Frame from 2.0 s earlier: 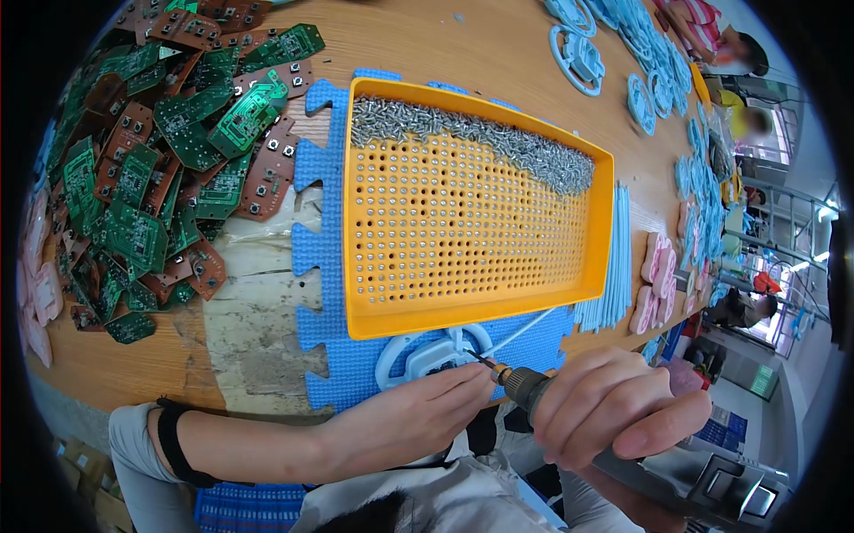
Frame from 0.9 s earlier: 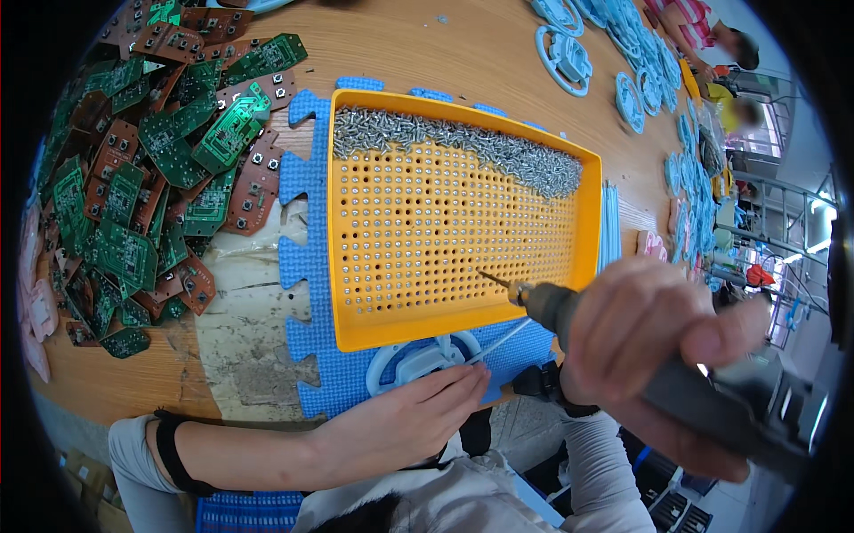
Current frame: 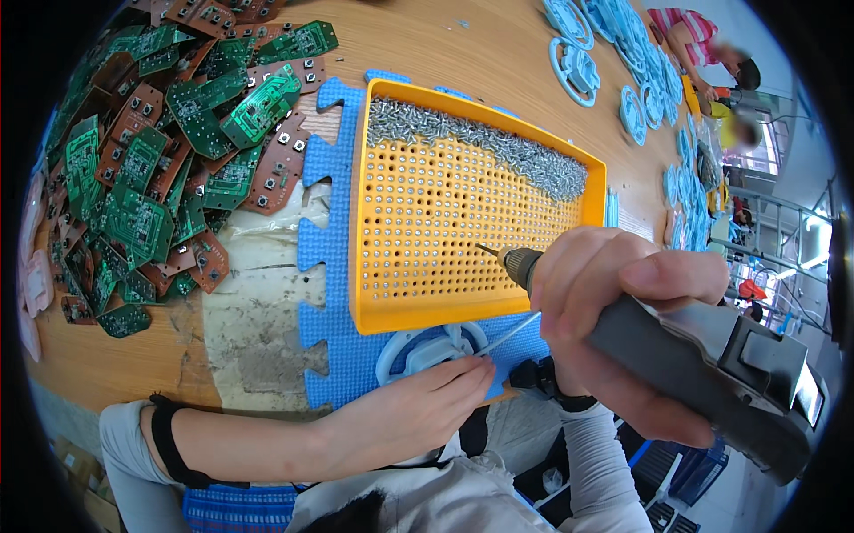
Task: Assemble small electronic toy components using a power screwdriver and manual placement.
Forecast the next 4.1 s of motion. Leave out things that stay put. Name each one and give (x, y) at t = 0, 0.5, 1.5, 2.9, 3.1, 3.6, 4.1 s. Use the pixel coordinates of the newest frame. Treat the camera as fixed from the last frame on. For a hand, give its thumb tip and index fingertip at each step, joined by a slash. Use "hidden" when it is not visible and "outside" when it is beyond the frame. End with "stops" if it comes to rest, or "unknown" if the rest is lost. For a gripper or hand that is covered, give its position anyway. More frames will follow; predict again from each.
gray power screwdriver: (634, 340) (657, 414) (496, 470) (605, 370) (650, 428) (508, 517) (475, 508)
light blue toy steering wheel with antenna: (432, 360) (435, 358) (443, 359) (436, 357) (442, 359) (450, 361) (441, 359)
left hand: (440, 411)/(481, 376) (441, 411)/(482, 376) (429, 421)/(427, 411) (441, 416)/(470, 377) (438, 427)/(471, 390) (453, 440)/(496, 401) (452, 431)/(493, 400)
right hand: (669, 488)/(658, 277) outside/(720, 408) (477, 485)/(494, 471) outside/(717, 433) outside/(714, 476) outside outside

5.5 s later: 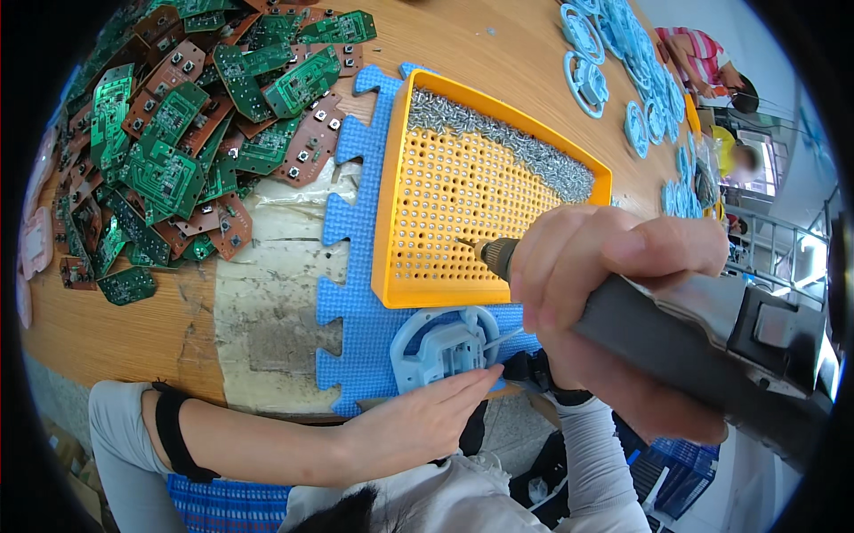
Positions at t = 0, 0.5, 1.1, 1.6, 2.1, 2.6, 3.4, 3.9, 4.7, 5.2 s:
gray power screwdriver: (638, 326) (633, 316) (571, 493) (536, 493) (539, 485) (664, 353) (685, 358) (617, 455) (586, 458) (684, 396)
left hand: (441, 420)/(462, 386) (452, 424)/(485, 385) (423, 413)/(484, 358) (424, 418)/(484, 361) (417, 418)/(483, 363) (415, 424)/(484, 362) (415, 421)/(489, 340) (408, 422)/(488, 338) (414, 422)/(489, 340) (438, 413)/(492, 339)
right hand: (661, 488)/(623, 251) (665, 469)/(636, 248) outside/(573, 529) (512, 530)/(523, 524) (522, 519)/(509, 516) (688, 444)/(687, 326) (738, 455)/(729, 320) (598, 481)/(606, 460) (550, 488)/(553, 474) (717, 477)/(728, 394)

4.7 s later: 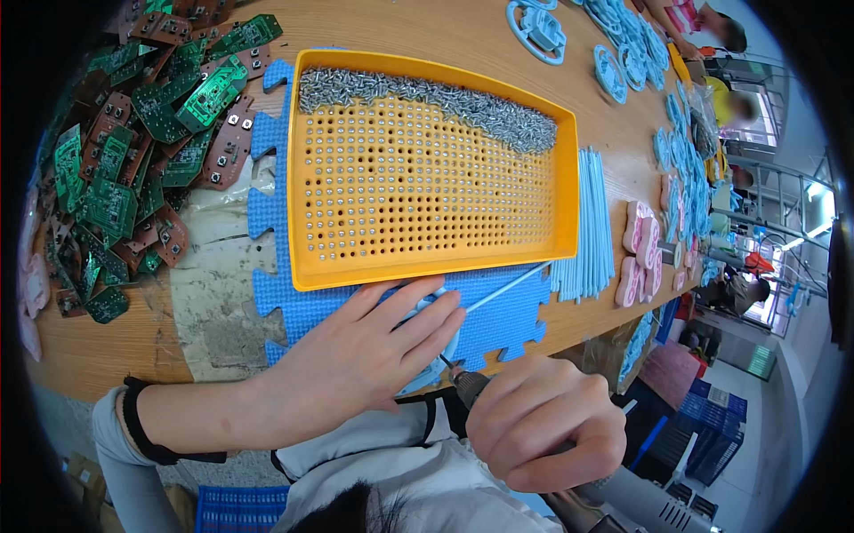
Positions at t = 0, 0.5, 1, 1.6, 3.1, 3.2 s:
gray power screwdriver: (554, 453) (673, 375) (632, 271) (651, 386) (626, 286) (626, 286)
light blue toy steering wheel with antenna: (404, 338) (401, 336) (399, 335) (400, 328) (254, 480) (234, 483)
left hand: (387, 411)/(452, 317) (412, 400)/(455, 315) (413, 400)/(459, 313) (412, 387)/(465, 322) (298, 514)/(303, 465) (276, 523)/(267, 475)
right hand: (504, 491)/(506, 474) (721, 490)/(735, 378) (698, 386)/(631, 175) (713, 497)/(693, 368) (612, 216)/(563, 142) (602, 155)/(562, 102)

